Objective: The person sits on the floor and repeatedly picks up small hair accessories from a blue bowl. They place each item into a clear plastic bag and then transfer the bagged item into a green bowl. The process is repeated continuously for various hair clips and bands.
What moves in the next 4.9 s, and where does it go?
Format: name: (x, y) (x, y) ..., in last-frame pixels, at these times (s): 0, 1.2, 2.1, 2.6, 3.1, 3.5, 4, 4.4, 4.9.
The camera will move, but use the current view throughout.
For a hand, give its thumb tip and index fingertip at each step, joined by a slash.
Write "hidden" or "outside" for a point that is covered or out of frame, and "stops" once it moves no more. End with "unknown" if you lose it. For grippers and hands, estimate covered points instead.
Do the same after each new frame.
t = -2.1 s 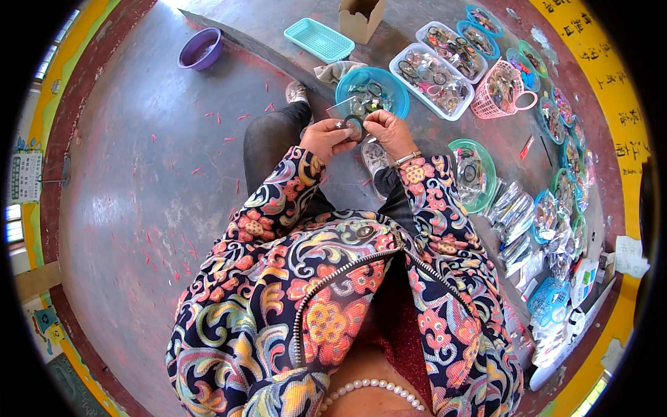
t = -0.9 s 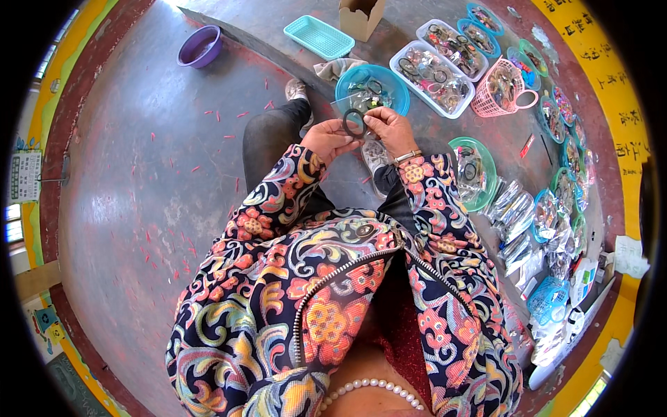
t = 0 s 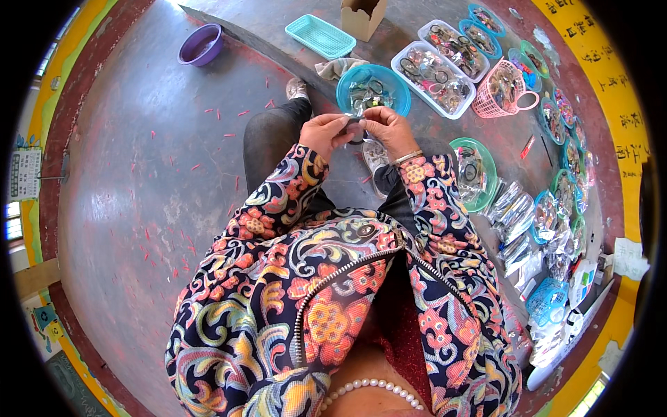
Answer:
black hair tie in clear bag: (353, 129) (439, 131) hidden hidden hidden hidden hidden hidden hidden
bagged hair tie with flower charms: hidden hidden hidden hidden hidden hidden (367, 100) (374, 108) (376, 122)
left hand: (344, 117)/(349, 119) (340, 117)/(348, 120) (329, 133)/(333, 137) (350, 115)/(348, 115) (348, 107)/(347, 104) (357, 106)/(356, 102) (361, 100)/(359, 96) (352, 106)/(357, 107) (356, 118)/(361, 121)
right hand: (363, 123)/(363, 120) (453, 135)/(449, 135) (456, 111)/(447, 110) (438, 100)/(430, 100) (424, 93)/(415, 94) (417, 91)/(408, 92) (420, 92)/(411, 93) (404, 97)/(399, 97) (397, 110)/(390, 112)

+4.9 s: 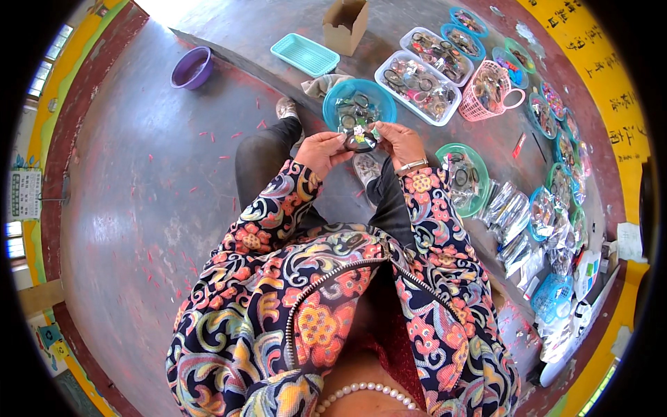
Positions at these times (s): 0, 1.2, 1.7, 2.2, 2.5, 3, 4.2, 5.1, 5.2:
bagged hair tie with flower charms: (361, 138) (361, 135) (360, 133) (361, 132) (354, 157) (354, 148) (357, 156) (357, 164) (350, 149)
left hand: (341, 136)/(346, 137) (343, 130)/(346, 139) (347, 137)/(347, 141) (351, 145)/(353, 141) (351, 143)/(352, 142) (351, 141)/(354, 141) (354, 142)/(357, 145) (357, 150)/(356, 155) (347, 135)/(350, 143)
right hand: (380, 124)/(374, 126) (381, 118)/(375, 125) (381, 117)/(375, 124) (383, 117)/(377, 123) (366, 131)/(363, 135) (365, 129)/(363, 131) (370, 127)/(368, 133) (384, 116)/(382, 121) (380, 117)/(377, 126)

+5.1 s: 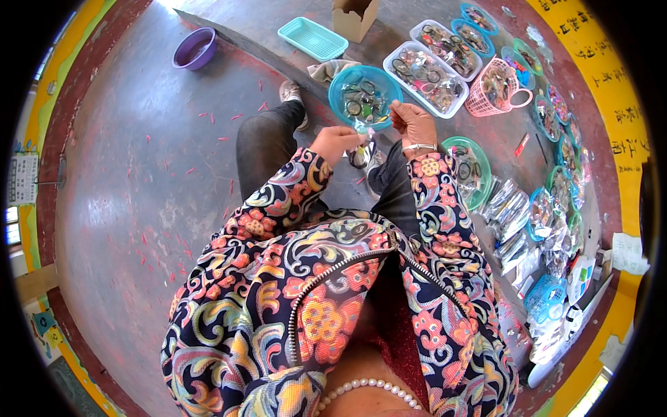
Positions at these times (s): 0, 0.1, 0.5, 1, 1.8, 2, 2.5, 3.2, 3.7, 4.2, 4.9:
bagged hair tie with flower charms: (362, 150) (356, 135) (352, 122) (356, 114) (358, 111) (359, 108) (364, 104) (357, 110) (360, 141) (467, 142) (460, 171)
left hand: (363, 136)/(362, 141) (353, 120)/(356, 128) (340, 107)/(344, 120) (349, 126)/(350, 126) (349, 127)/(351, 123) (350, 125)/(352, 118) (359, 125)/(358, 109) (353, 128)/(353, 124) (356, 140)/(356, 142) (337, 131)/(341, 133) (328, 142)/(330, 146)
right hand: (393, 104)/(390, 109) (389, 104)/(385, 113) (365, 126)/(366, 135) (370, 120)/(370, 126) (369, 126)/(370, 129) (375, 121)/(375, 123) (367, 122)/(366, 121) (376, 122)/(375, 121) (376, 122)/(372, 122) (484, 150)/(481, 146) (475, 207)/(476, 208)

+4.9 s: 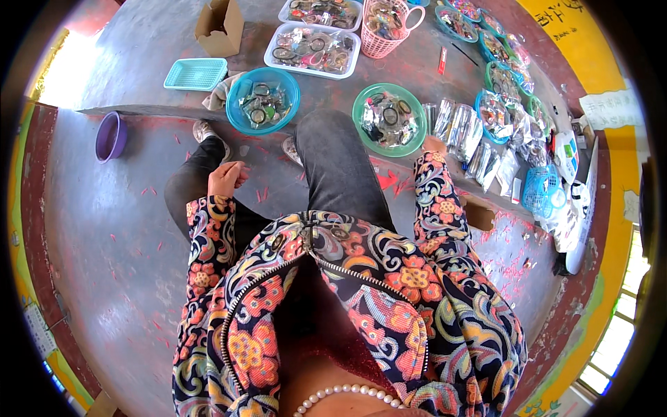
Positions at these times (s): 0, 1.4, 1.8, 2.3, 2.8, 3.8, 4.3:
bagged hair tie with green disc: hidden hidden hidden hidden (256, 110) (271, 98) (257, 120)
left hand: (239, 163)/(244, 165) (242, 128)/(243, 128) (256, 127)/(249, 129) (251, 131)/(246, 132) (252, 111)/(248, 113) (218, 144)/(213, 131) (226, 138)/(236, 131)
right hand: (422, 140)/(424, 141) (285, 85)/(278, 81) (278, 86)/(271, 81) (259, 93)/(251, 88) (272, 89)/(265, 85) (281, 94)/(277, 89) (268, 107)/(265, 106)

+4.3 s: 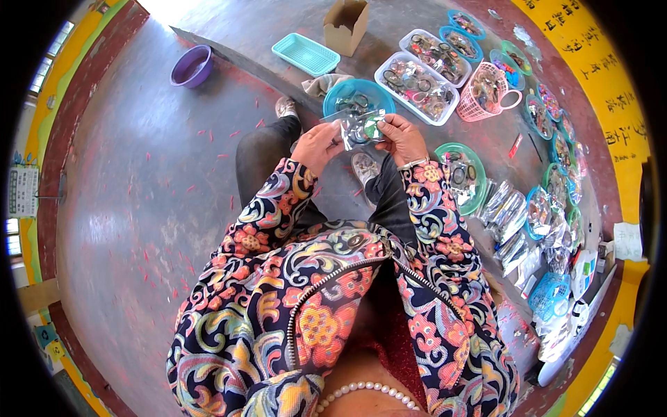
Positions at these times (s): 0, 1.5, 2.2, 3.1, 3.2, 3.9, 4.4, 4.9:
bagged hair tie with green disc: (366, 128) (368, 133) (393, 120) hidden hidden hidden hidden hidden
black hair tie in clear bag: (338, 129) hidden (336, 141) (326, 155) (329, 155) (358, 156) (363, 144) (348, 144)
left hand: (333, 128)/(342, 127) (347, 132)/(352, 137) (317, 124)/(330, 140) (314, 140)/(318, 152) (316, 140)/(321, 153) (338, 140)/(342, 151) (350, 151)/(352, 151) (331, 136)/(335, 139)
right hand: (381, 122)/(377, 119) (379, 119)/(378, 126) (409, 133)/(409, 125) (471, 188)/(466, 182) (468, 183)/(465, 179) (368, 138)/(363, 141) (377, 131)/(370, 133) (369, 141)/(364, 139)

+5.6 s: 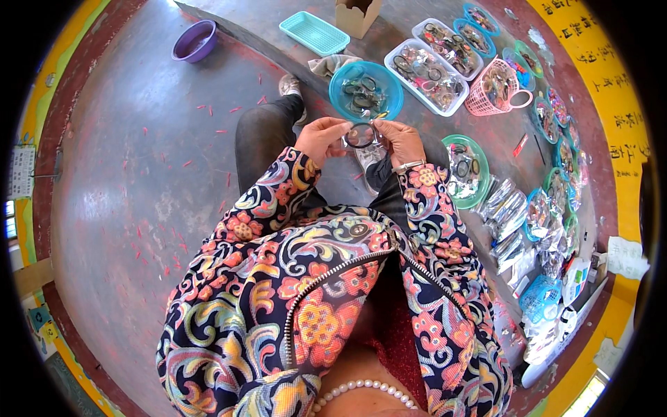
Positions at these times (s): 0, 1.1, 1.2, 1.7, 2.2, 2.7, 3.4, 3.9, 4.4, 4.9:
black hair tie in clear bag: (361, 136) (358, 129) (358, 131) (361, 138) (359, 134) (409, 125) hidden hidden hidden hidden
left hand: (346, 127)/(348, 129) (344, 126)/(347, 127) (346, 126)/(349, 127) (348, 130)/(352, 132) (342, 125)/(348, 128) (330, 113)/(339, 116) (321, 128)/(326, 132) (331, 115)/(335, 119) (343, 92)/(341, 92) (342, 92)/(335, 80)
right hand: (379, 122)/(372, 124) (371, 126)/(367, 126) (370, 127)/(367, 128) (374, 124)/(370, 124) (371, 125)/(367, 128) (422, 124)/(418, 125) (474, 201)/(473, 203) (430, 104)/(423, 98) (354, 164)/(359, 163) (333, 176)/(339, 171)

